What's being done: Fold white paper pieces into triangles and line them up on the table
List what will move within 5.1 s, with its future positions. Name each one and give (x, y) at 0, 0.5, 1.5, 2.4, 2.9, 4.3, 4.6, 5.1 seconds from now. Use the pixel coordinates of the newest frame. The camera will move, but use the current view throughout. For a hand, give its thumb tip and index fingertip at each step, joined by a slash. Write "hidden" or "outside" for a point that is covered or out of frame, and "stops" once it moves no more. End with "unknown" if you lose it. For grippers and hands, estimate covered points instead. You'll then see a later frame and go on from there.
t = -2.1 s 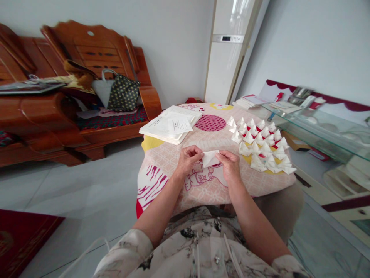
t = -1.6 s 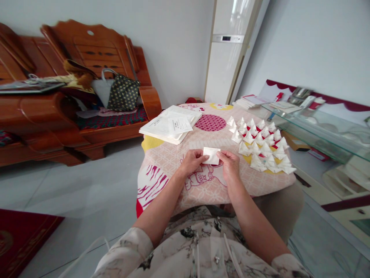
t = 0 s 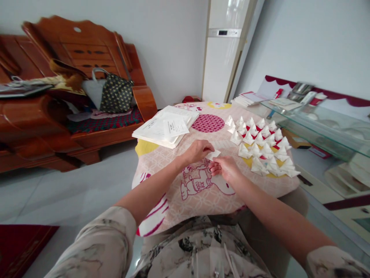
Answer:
left hand: (210, 151)/(214, 153) (209, 163)/(211, 165) (207, 156)/(206, 159) stops
right hand: (210, 159)/(211, 162) (219, 158)/(217, 161) (214, 158)/(217, 163) (217, 159)/(218, 162) stops

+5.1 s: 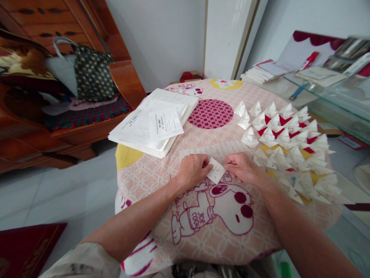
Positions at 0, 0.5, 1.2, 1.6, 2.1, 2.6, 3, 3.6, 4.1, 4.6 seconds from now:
small folded white paper: (216, 171) (216, 170) (217, 171) (212, 170) (212, 171) (209, 170) (208, 168) (212, 171) (215, 170) (216, 170)
left hand: (210, 164)/(206, 168) (209, 164)/(206, 168) (210, 165)/(207, 167) (200, 162)/(198, 169) (201, 168)/(201, 171) (198, 166)/(198, 170) (198, 166)/(198, 168) (200, 169)/(204, 167) (205, 172)/(215, 175) (206, 166)/(216, 166)
right hand: (226, 167)/(227, 172) (226, 165)/(226, 169) (224, 160)/(222, 162) (215, 166)/(214, 166) (213, 168)/(214, 167) (209, 167)/(214, 167) (206, 168)/(212, 167) (215, 167)/(214, 167) (220, 167)/(221, 168) (230, 163)/(227, 165)

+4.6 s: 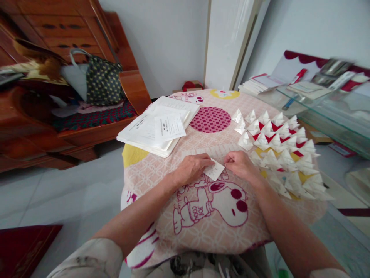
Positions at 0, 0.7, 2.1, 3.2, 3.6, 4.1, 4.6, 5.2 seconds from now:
small folded white paper: (214, 170) (213, 151) (204, 147) (211, 168) (210, 164) (210, 164) (211, 165) (214, 164)
left hand: (205, 165)/(215, 166) (207, 150)/(204, 152) (204, 147)/(200, 151) (205, 172)/(207, 174) (204, 170)/(205, 174) (204, 164)/(200, 166) (204, 163)/(200, 166) (209, 168)/(215, 170)
right hand: (227, 164)/(224, 166) (217, 156)/(221, 161) (220, 159)/(221, 164) (218, 173)/(217, 178) (218, 168)/(216, 175) (217, 164)/(212, 162) stops

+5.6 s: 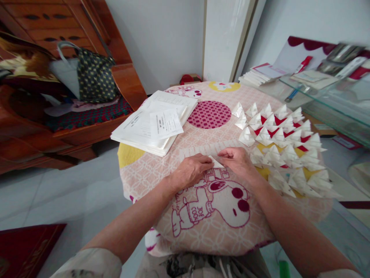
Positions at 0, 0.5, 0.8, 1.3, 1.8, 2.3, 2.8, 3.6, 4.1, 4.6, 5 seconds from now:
small folded white paper: (216, 163) (216, 163) (216, 163) (216, 164) (207, 163) (210, 160) (207, 163) (211, 157) (213, 164) (217, 162) (213, 161)
left hand: (207, 168)/(214, 169) (208, 169)/(213, 170) (208, 169)/(213, 169) (207, 168)/(214, 170) (195, 167)/(210, 165) (204, 163)/(208, 164) (199, 165)/(207, 160) (209, 161)/(204, 163) (209, 171)/(205, 175) (203, 166)/(204, 169) (210, 167)/(203, 172)
right hand: (219, 159)/(216, 156) (225, 165)/(220, 163) (220, 162)/(221, 165) (222, 162)/(221, 163) (211, 165)/(211, 161) (211, 165)/(212, 160) (210, 166)/(211, 160) (213, 161)/(214, 165) (211, 173)/(214, 176) (216, 169)/(219, 172) (215, 170)/(217, 173)

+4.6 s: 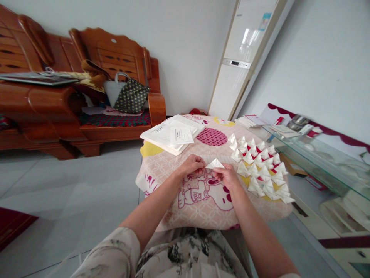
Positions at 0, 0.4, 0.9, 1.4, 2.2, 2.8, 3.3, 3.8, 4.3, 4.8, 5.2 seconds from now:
small folded white paper: (215, 164) (212, 164) (212, 161) (213, 162) (212, 162) (215, 165) (211, 167) stops
left hand: (205, 167)/(205, 168) (210, 168)/(204, 171) (209, 162)/(205, 168) (212, 164)/(209, 170) (214, 165)/(210, 170) (215, 169)/(211, 175) (212, 161)/(212, 167) (210, 164)/(212, 168) (208, 164)/(212, 168) (213, 161)/(212, 170) (215, 168)/(211, 170)

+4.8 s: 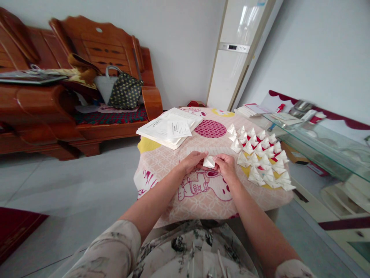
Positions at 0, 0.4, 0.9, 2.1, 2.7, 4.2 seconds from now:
left hand: (211, 153)/(211, 162) (213, 160)/(210, 162) (211, 158)/(209, 161) (210, 152)/(204, 160) (211, 157)/(205, 161) (205, 162)/(210, 163)
right hand: (213, 158)/(213, 162) (211, 156)/(212, 162) (208, 162)/(211, 169) (209, 163)/(211, 169) (207, 166)/(210, 172) (204, 162)/(208, 166)

